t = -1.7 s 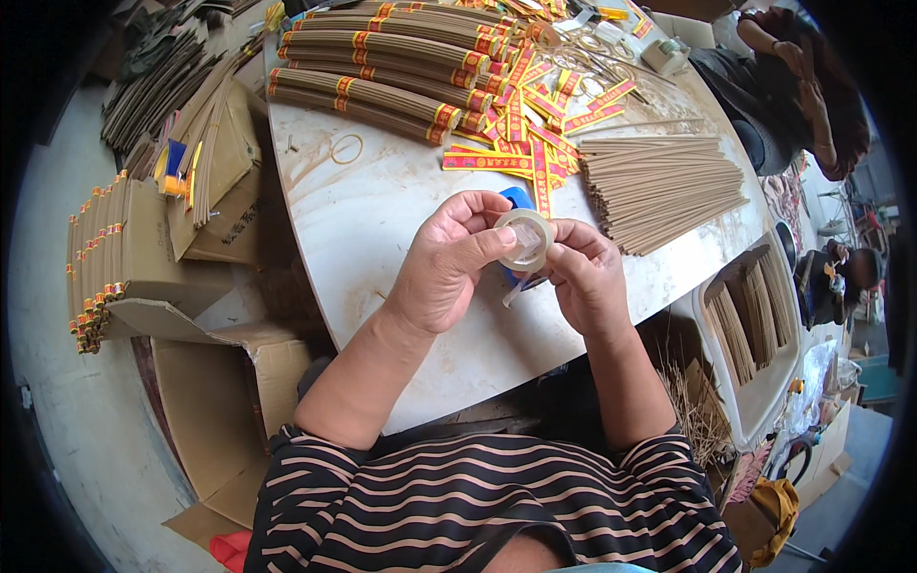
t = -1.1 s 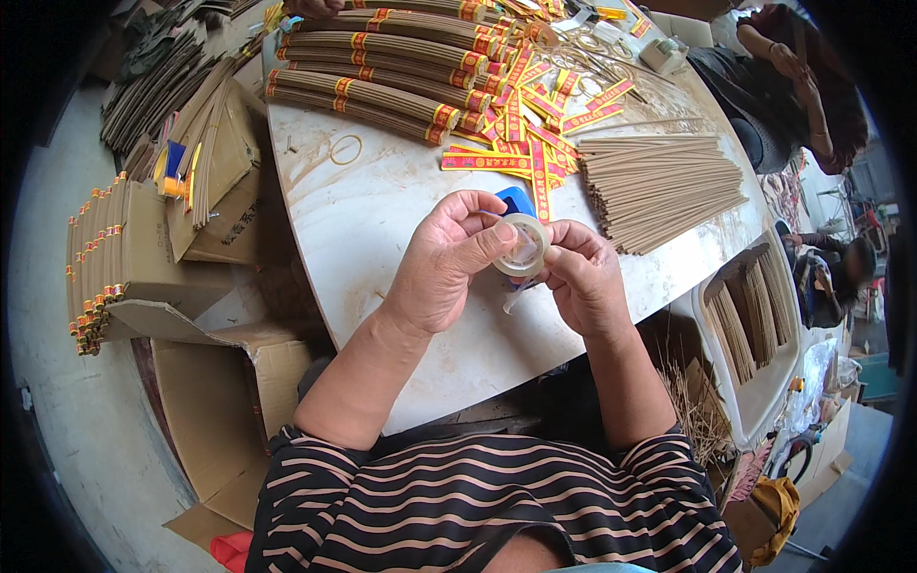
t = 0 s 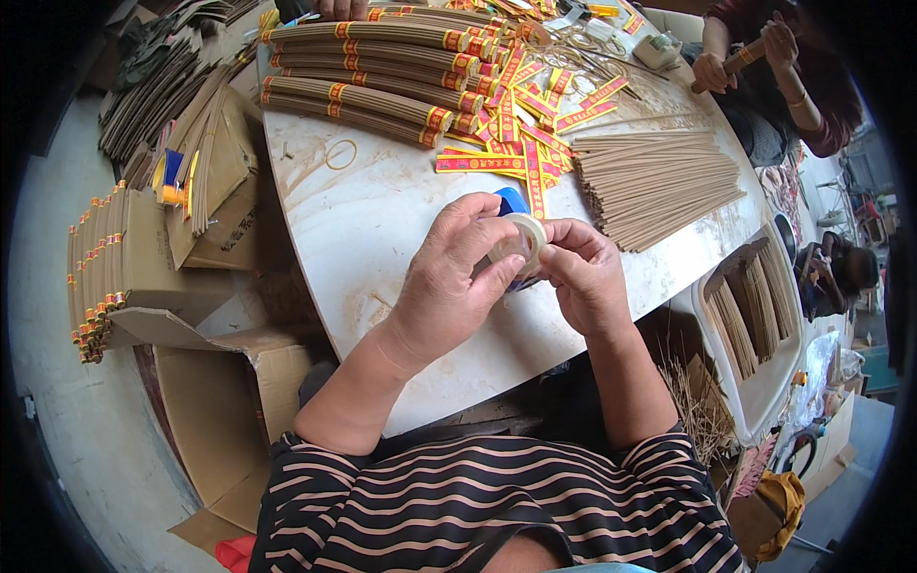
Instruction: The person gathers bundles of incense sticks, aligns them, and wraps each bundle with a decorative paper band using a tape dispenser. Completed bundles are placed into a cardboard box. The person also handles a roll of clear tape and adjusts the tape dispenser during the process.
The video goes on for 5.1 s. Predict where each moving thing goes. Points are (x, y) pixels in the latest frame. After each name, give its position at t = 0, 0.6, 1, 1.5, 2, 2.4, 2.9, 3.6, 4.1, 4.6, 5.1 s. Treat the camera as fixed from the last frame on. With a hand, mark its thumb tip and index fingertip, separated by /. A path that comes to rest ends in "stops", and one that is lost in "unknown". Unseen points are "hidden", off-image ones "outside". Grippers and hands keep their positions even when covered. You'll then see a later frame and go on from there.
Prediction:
left hand: (511, 259)/(514, 223) (508, 274)/(524, 252) (511, 276)/(523, 251) (511, 276)/(519, 253) (504, 274)/(522, 248) (508, 268)/(517, 245) (520, 267)/(525, 247) (526, 280)/(520, 242) (528, 279)/(517, 254) (524, 274)/(521, 240) (524, 271)/(516, 235)
right hand: (540, 250)/(533, 236) (543, 255)/(533, 243) (545, 255)/(532, 243) (545, 256)/(533, 245) (542, 255)/(533, 243) (536, 258)/(530, 245) (541, 256)/(536, 238) (541, 275)/(537, 241) (535, 277)/(530, 235) (538, 269)/(536, 231) (533, 267)/(535, 231)

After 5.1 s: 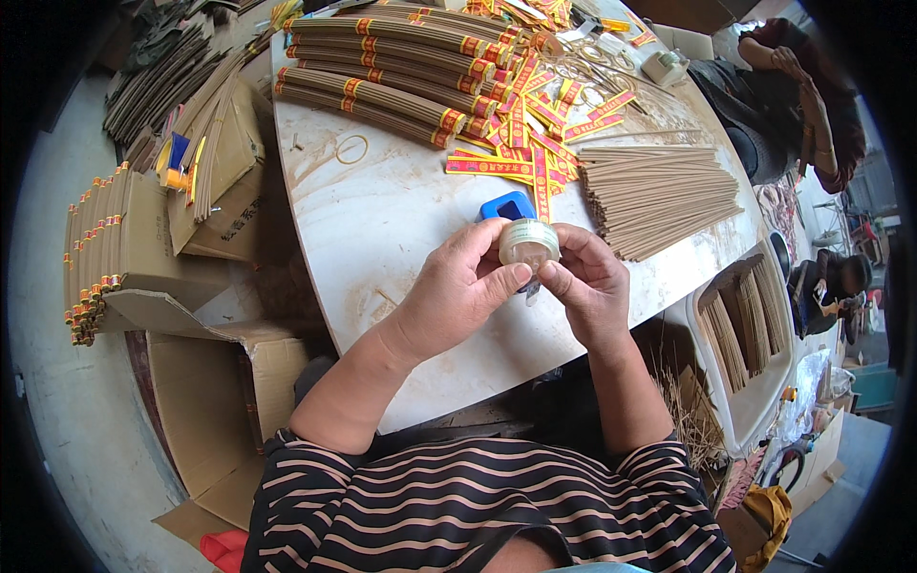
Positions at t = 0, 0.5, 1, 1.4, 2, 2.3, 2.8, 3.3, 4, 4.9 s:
roll of clear tape: (529, 248) (529, 242) (529, 255) (504, 258) (496, 259) (486, 248) (501, 270) (501, 277) (497, 282) (494, 284)
clear plastic tape spool core: (530, 258) (530, 248) (529, 263) (517, 267) (531, 267) (542, 259) (523, 276) (512, 278) (509, 286) (503, 288)
left hand: (532, 272)/(524, 238) (535, 273)/(527, 228) (534, 283)/(525, 247) (521, 282)/(503, 250) (498, 262)/(494, 233) (448, 219)/(489, 232) (491, 272)/(500, 255) (491, 269)/(517, 247) (482, 273)/(509, 254) (486, 279)/(503, 255)
right hand: (540, 269)/(543, 234) (545, 261)/(543, 236) (541, 281)/(542, 249) (524, 291)/(537, 258) (531, 281)/(536, 263) (546, 274)/(547, 242) (513, 294)/(530, 264) (509, 302)/(518, 271) (515, 297)/(520, 293) (504, 304)/(515, 291)

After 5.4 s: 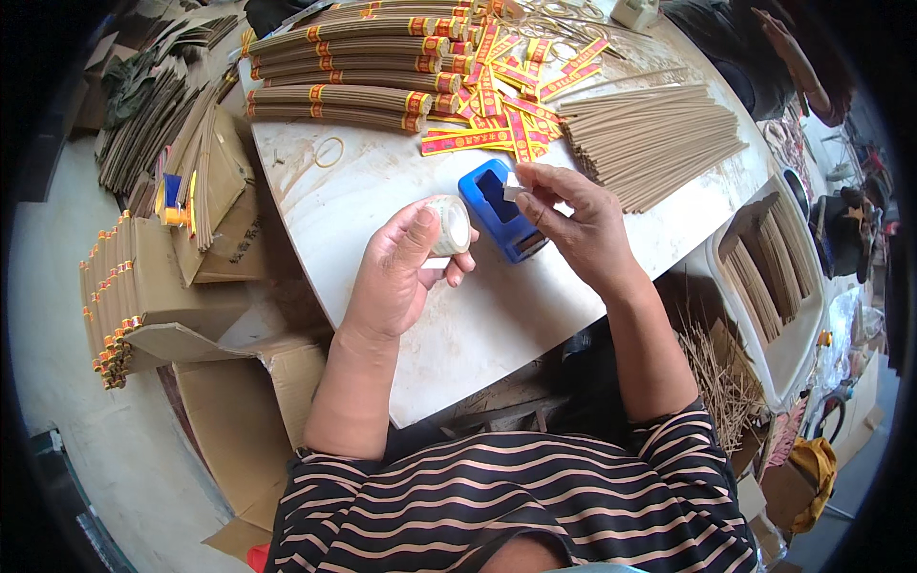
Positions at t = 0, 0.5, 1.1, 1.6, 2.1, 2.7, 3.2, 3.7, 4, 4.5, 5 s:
roll of clear tape: (447, 226) (439, 207) (438, 200) (429, 199) (442, 208) (447, 208) stops
clear plastic tape spool core: (514, 195) (494, 196) (502, 198) (506, 193) (469, 200) (462, 206) (467, 209) (467, 201) (463, 204) (469, 208) (465, 211)
blue tape dispenser: (503, 211) (503, 212) (505, 224) (504, 234) stops
left hand: (425, 205)/(459, 210) (423, 184)/(454, 195) (418, 176)/(454, 195) (391, 171)/(443, 179) (407, 186)/(455, 182) (415, 181)/(458, 177) (422, 186)/(464, 180) (417, 183)/(463, 180) (414, 183)/(460, 180) (426, 192)/(470, 191) (429, 205)/(466, 189)
right hand: (521, 203)/(520, 174) (510, 204)/(495, 182) (509, 212)/(498, 178) (509, 202)/(509, 178) (472, 221)/(477, 187) (470, 229)/(473, 191) (474, 223)/(476, 191) (480, 223)/(487, 197) (477, 228)/(472, 192) stops

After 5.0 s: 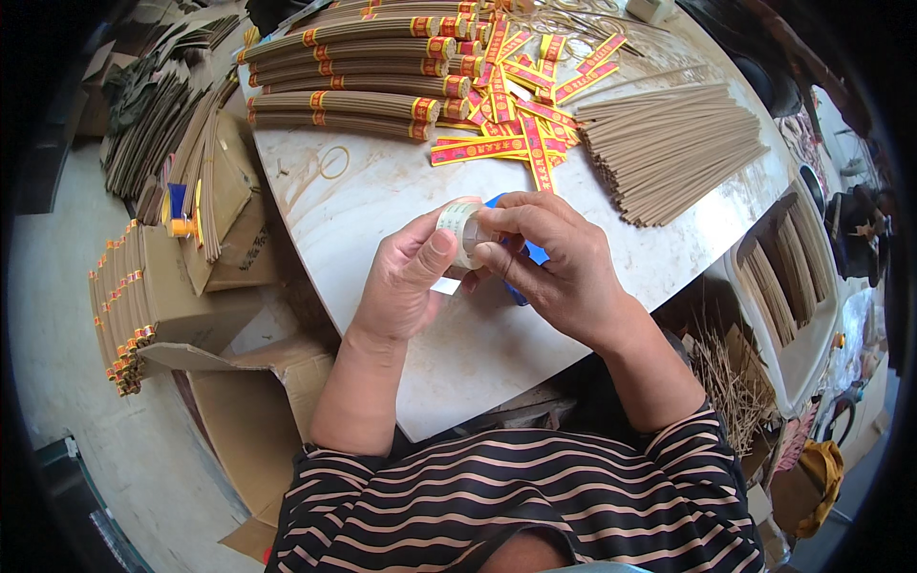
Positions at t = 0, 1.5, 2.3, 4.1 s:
clear plastic tape spool core: (477, 236) hidden (454, 235) (462, 243)
left hand: (438, 234)/(477, 207) (433, 222)/(474, 194) (395, 218)/(457, 187) (470, 245)/(464, 198)
right hand: (488, 253)/(487, 220) (478, 242)/(502, 248) (471, 253)/(485, 201) (486, 269)/(484, 211)

